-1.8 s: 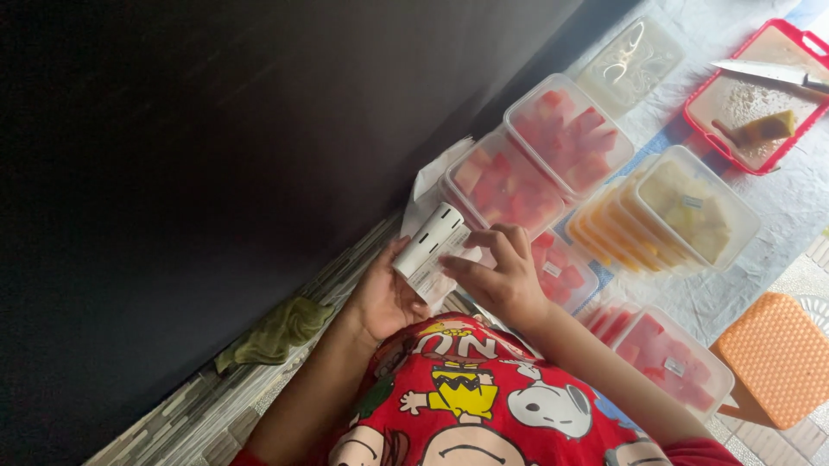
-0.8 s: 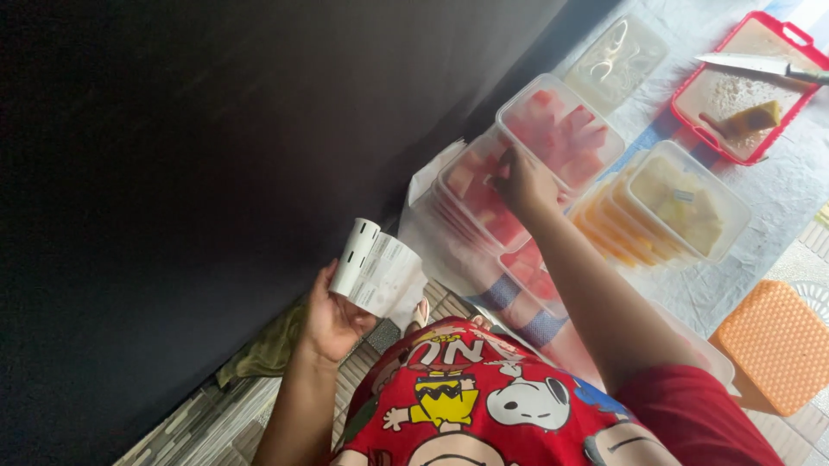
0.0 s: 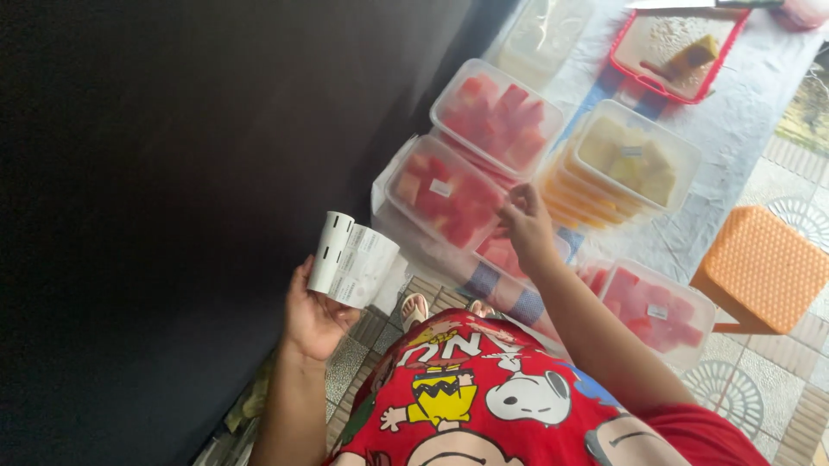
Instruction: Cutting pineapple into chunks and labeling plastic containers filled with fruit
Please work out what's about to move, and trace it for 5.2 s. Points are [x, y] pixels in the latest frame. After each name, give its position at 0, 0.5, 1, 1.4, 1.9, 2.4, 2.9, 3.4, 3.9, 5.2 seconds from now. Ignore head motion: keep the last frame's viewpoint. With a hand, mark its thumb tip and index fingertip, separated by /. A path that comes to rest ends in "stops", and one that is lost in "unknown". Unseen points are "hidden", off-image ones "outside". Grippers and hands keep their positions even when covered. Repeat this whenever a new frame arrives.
roll of white barcode labels: [345, 259] [364, 248] [399, 255] [406, 254] [399, 258] [340, 276] [338, 280] [341, 276] [369, 253] [375, 268]
clear container of watermelon chunks: [444, 193] [568, 260] [524, 249] [524, 249] [524, 249] [524, 249] [524, 249] [524, 249] hidden hidden
clear container of watermelon chunks: hidden [437, 193] [437, 193] [437, 193] [437, 193] [437, 193] [437, 193] [439, 196] [537, 245] [544, 236]
small white barcode sticker: [440, 188] [555, 251] [538, 247] [520, 242] [520, 242] [520, 242] [520, 242] [520, 242] hidden hidden
small white barcode sticker: hidden hidden hidden hidden hidden [435, 189] [437, 192] [436, 199] [534, 242] [543, 238]
left hand: [312, 253]/[338, 259] [329, 248]/[356, 247] [367, 247]/[393, 258] [385, 246]/[412, 264] [378, 250]/[407, 267] [309, 274]/[337, 284] [307, 280]/[332, 290] [312, 275]/[334, 284] [341, 248]/[363, 260] [353, 258]/[381, 277]
right hand: [500, 206]/[506, 198] [624, 252]/[633, 248] [525, 234]/[518, 215] [416, 295]/[411, 285] [410, 296]/[413, 295] [448, 192]/[447, 190] [460, 213]/[447, 196] [485, 203]/[495, 200] [588, 247]/[600, 241] [418, 279]/[416, 273]

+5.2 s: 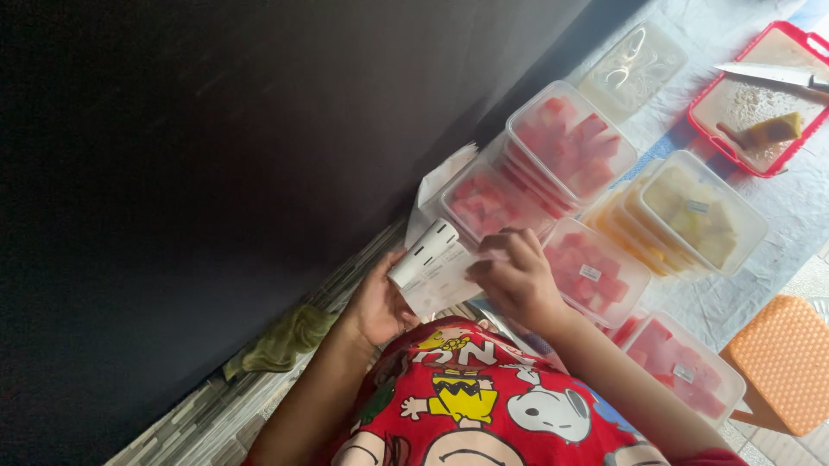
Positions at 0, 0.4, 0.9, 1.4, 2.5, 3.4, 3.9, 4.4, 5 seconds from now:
roll of white barcode labels: [429, 260] [381, 261] [384, 261] [371, 242] [475, 248] [397, 247] [356, 255] [364, 243] [391, 242]
clear container of watermelon chunks: [491, 208] [491, 208] [491, 208] [478, 221] [608, 287] stops
small white barcode sticker: hidden hidden hidden [478, 227] [615, 295] stops
left hand: [408, 245]/[428, 270] [355, 249]/[371, 268] [360, 247]/[378, 264] [345, 228]/[362, 240] [455, 239]/[473, 266] [379, 243]/[398, 261] [330, 243]/[349, 264] [339, 235]/[357, 254] [367, 234]/[385, 253]
right hand: [474, 280]/[470, 275] [491, 209]/[488, 208] [504, 225]/[508, 224] [471, 254]/[468, 247] [467, 294]/[466, 279] [403, 290]/[412, 284] [489, 221]/[496, 213] [510, 196]/[517, 193] [625, 143]/[620, 138]

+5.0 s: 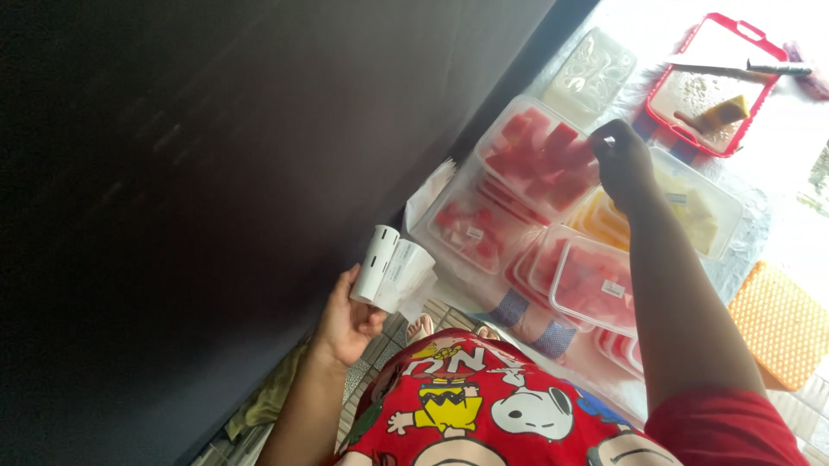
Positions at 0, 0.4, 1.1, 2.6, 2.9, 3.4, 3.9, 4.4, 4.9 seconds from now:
roll of white barcode labels: [386, 268] [371, 263] [409, 257] [353, 274] [355, 276] [356, 279] [376, 260] [407, 260] [405, 269]
clear container of watermelon chunks: [540, 157] [468, 230] [479, 223] [479, 223] [479, 223] [479, 223] hidden hidden hidden
clear container of watermelon chunks: hidden [543, 159] [543, 159] [543, 159] [543, 159] [538, 163] [489, 214] [484, 219] [484, 219]
left hand: [360, 264]/[382, 280] [342, 259]/[367, 274] [390, 251]/[410, 270] [324, 270]/[348, 285] [327, 273]/[350, 290] [327, 277]/[351, 291] [350, 257]/[373, 273] [383, 249]/[405, 271] [374, 257]/[396, 277]
right hand: [595, 139]/[589, 135] [510, 207]/[502, 201] [432, 278]/[430, 274] [488, 219]/[486, 217] [489, 226]/[502, 200] [576, 154]/[575, 146] [526, 195]/[515, 192] [443, 252]/[434, 246] [477, 220]/[473, 214]

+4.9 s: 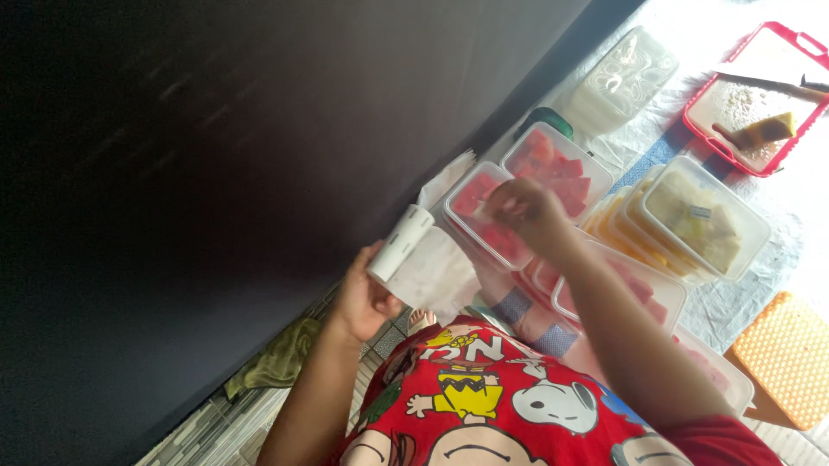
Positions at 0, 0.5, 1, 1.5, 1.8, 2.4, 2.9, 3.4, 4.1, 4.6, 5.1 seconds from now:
roll of white barcode labels: [413, 255] [416, 265] [449, 268] [414, 278] [407, 281] [435, 262] [435, 256] [429, 257] [425, 256] [426, 255] [367, 279]
clear container of watermelon chunks: [558, 171] [558, 171] [558, 171] [551, 169] [550, 168] [508, 208] stops
small white barcode sticker: [484, 210] [496, 214] [507, 218] [507, 218] [507, 218] hidden hidden hidden hidden hidden hidden
left hand: [384, 240]/[403, 262] [389, 250]/[409, 270] [437, 300]/[425, 257] [398, 287]/[400, 281] [386, 288]/[389, 283] [402, 254]/[403, 267] [416, 243]/[425, 264] [386, 245]/[404, 265] [393, 249]/[406, 267] [404, 249]/[425, 266] [327, 282]/[350, 279]
right hand: [491, 214]/[488, 208] [483, 208]/[490, 176] [459, 272]/[446, 243] [572, 168]/[583, 150] [573, 147]/[575, 143] [534, 186]/[542, 176] [444, 301]/[431, 289] [482, 245]/[472, 243] [476, 227]/[487, 206] [443, 319]/[437, 307] [552, 171]/[552, 168]

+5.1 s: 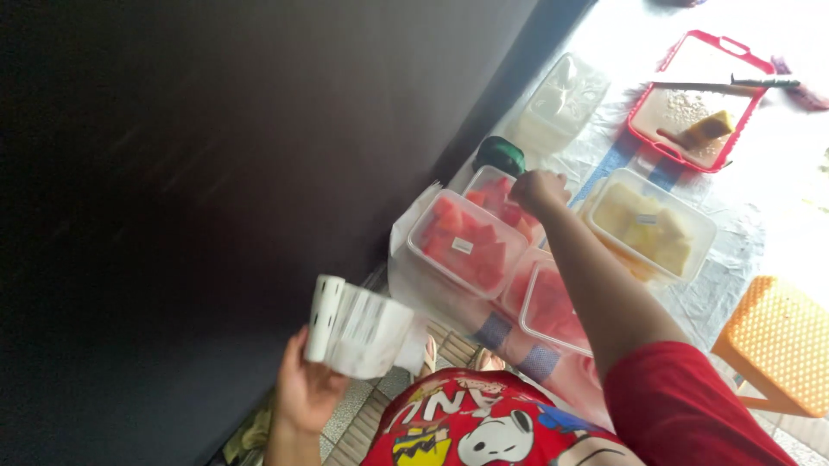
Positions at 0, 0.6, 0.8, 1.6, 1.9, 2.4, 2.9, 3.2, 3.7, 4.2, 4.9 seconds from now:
roll of white barcode labels: [342, 325] [338, 323] [339, 323] [372, 305] [384, 301] [382, 316] [340, 322] [318, 337] [321, 334] [327, 332] [329, 331]
clear container of watermelon chunks: [504, 202] [504, 202] [505, 199] [470, 236] stops
small white barcode sticker: hidden hidden [512, 209] [479, 238] [472, 243] stops
left hand: [302, 333]/[325, 327] [305, 330]/[331, 321] [307, 331]/[330, 322] [338, 303]/[357, 306] [349, 302]/[371, 309] [349, 316]/[373, 308] [306, 327]/[333, 320] [287, 341]/[311, 330] [289, 339]/[312, 328] stops
right hand: [511, 194]/[513, 191] [510, 207]/[530, 184] [525, 183]/[527, 184] [497, 209]/[491, 198] [441, 282]/[433, 269] [423, 341]/[405, 345] [506, 183]/[512, 182] [507, 197]/[509, 190] [511, 195]/[511, 196] [506, 186]/[511, 192] [505, 199]/[508, 201]

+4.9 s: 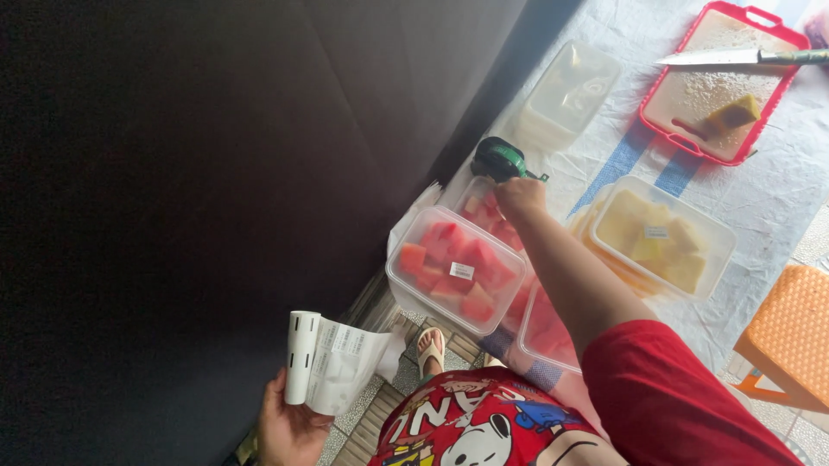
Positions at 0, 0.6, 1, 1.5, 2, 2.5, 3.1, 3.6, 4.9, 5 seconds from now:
roll of white barcode labels: [319, 361] [352, 319] [370, 319] [376, 354] [376, 323] [383, 342] [369, 382] [439, 414] outside outside
left hand: [283, 371]/[306, 361] [317, 323]/[341, 326] [356, 309]/[382, 323] [368, 327]/[395, 340] [343, 323]/[377, 338] [338, 337]/[356, 354] [348, 396]/[360, 355] [374, 455]/[409, 370] outside outside
right hand: [504, 205]/[507, 206] [417, 300]/[415, 285] [377, 390]/[397, 360] [412, 396]/[355, 358] [390, 460]/[364, 409] [470, 387]/[461, 285] [394, 423]/[386, 374] [459, 449]/[468, 406] outside outside

